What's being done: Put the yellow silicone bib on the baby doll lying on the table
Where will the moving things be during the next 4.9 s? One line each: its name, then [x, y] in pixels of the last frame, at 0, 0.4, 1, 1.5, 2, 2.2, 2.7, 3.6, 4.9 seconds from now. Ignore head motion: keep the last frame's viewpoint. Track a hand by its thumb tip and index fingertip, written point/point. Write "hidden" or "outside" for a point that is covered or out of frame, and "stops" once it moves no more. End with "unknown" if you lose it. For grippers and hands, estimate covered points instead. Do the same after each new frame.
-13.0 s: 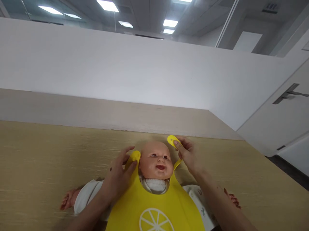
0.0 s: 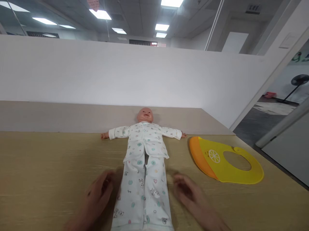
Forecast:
left hand: [113, 183]/[115, 180] [125, 163]/[127, 158] [126, 160]/[128, 157] [128, 160]/[129, 158] [127, 159]/[129, 156] [121, 156]/[124, 154] [123, 161]/[123, 160] [127, 127]/[129, 128] [129, 125]/[126, 123]
right hand: [174, 188]/[172, 179] [164, 159]/[163, 152] [162, 158]/[159, 156] [164, 159]/[163, 145] [164, 158]/[157, 148] [163, 158]/[158, 148] [165, 162]/[158, 148] [163, 163]/[158, 149] [165, 162]/[157, 154]

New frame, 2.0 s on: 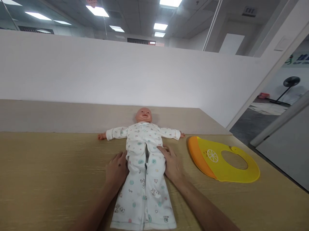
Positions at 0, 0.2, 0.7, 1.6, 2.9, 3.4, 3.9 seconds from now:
left hand: [126, 160]/[128, 157] [119, 157]/[122, 154] [122, 162]/[121, 161] [126, 127]/[127, 128] [128, 124]/[124, 123] [123, 160]/[123, 152] [125, 167]/[122, 156]

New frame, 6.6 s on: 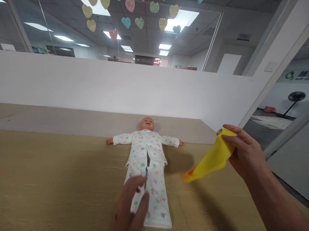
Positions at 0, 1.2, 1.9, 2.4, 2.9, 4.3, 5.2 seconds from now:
yellow silicone bib with orange pocket: [212, 158] [154, 142] [148, 140] [145, 142] [145, 146] [148, 149] [148, 148]
baby doll in white pajamas: [146, 152] [146, 152] [146, 152] [146, 152] [146, 152] [148, 146] [148, 144]
right hand: [222, 137]/[222, 128] [176, 108]/[173, 101] [161, 115]/[161, 110] [157, 126]/[157, 122] [155, 125]/[153, 128] [152, 131]/[148, 129] [152, 129]/[149, 129]

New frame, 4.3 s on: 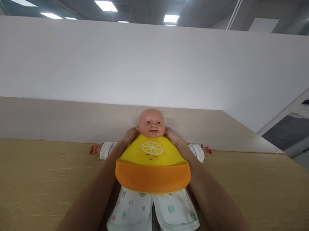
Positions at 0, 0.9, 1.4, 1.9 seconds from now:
left hand: [144, 132]/[148, 128] [141, 129]/[142, 124] unknown

